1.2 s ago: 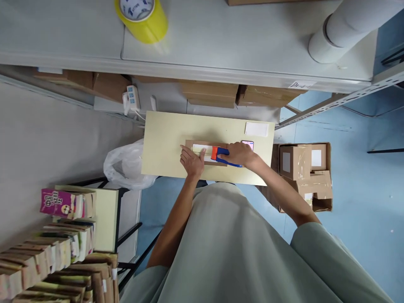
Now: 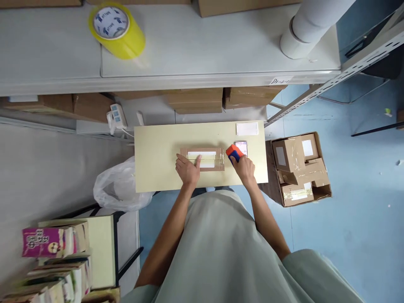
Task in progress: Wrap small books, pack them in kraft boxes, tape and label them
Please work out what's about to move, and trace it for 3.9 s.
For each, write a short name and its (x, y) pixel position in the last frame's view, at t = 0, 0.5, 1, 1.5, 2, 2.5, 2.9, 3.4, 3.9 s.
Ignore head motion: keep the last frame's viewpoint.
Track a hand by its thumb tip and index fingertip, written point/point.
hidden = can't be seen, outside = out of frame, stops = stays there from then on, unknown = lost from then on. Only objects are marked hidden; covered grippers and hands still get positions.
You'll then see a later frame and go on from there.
small kraft box with white labels: (202, 158) (188, 159) (177, 164) (168, 169) (173, 166) (173, 166) (172, 166) (173, 167) (173, 173)
orange and blue tape dispenser: (234, 153) (218, 154) (206, 175) (218, 183) (222, 177) (213, 169) (214, 171) (213, 166) (202, 183)
left hand: (199, 155)/(178, 153) (166, 164)/(173, 165) (159, 181)/(160, 174) (177, 169)/(179, 156) (193, 158)/(193, 146) (194, 158)/(194, 148) (193, 158)/(194, 149) (193, 160)/(195, 151) (192, 172)/(198, 169)
right hand: (232, 157)/(239, 161) (215, 155)/(219, 159) (203, 176)/(207, 179) (212, 189)/(221, 185) (219, 185)/(223, 176) (212, 179)/(213, 168) (212, 181)/(215, 169) (211, 176)/(215, 164) (203, 190)/(202, 184)

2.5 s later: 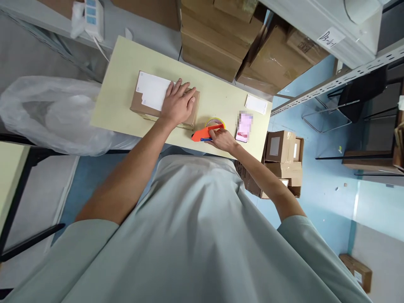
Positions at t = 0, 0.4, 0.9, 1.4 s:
orange and blue tape dispenser: (209, 131) (210, 133) (211, 127) (191, 144)
left hand: (198, 98)/(199, 93) (197, 98)/(199, 94) (196, 102)/(200, 94) (189, 118)/(195, 119)
right hand: (204, 142)/(209, 131) (205, 142)/(210, 132) (206, 137)/(212, 127) (189, 150)/(190, 146)

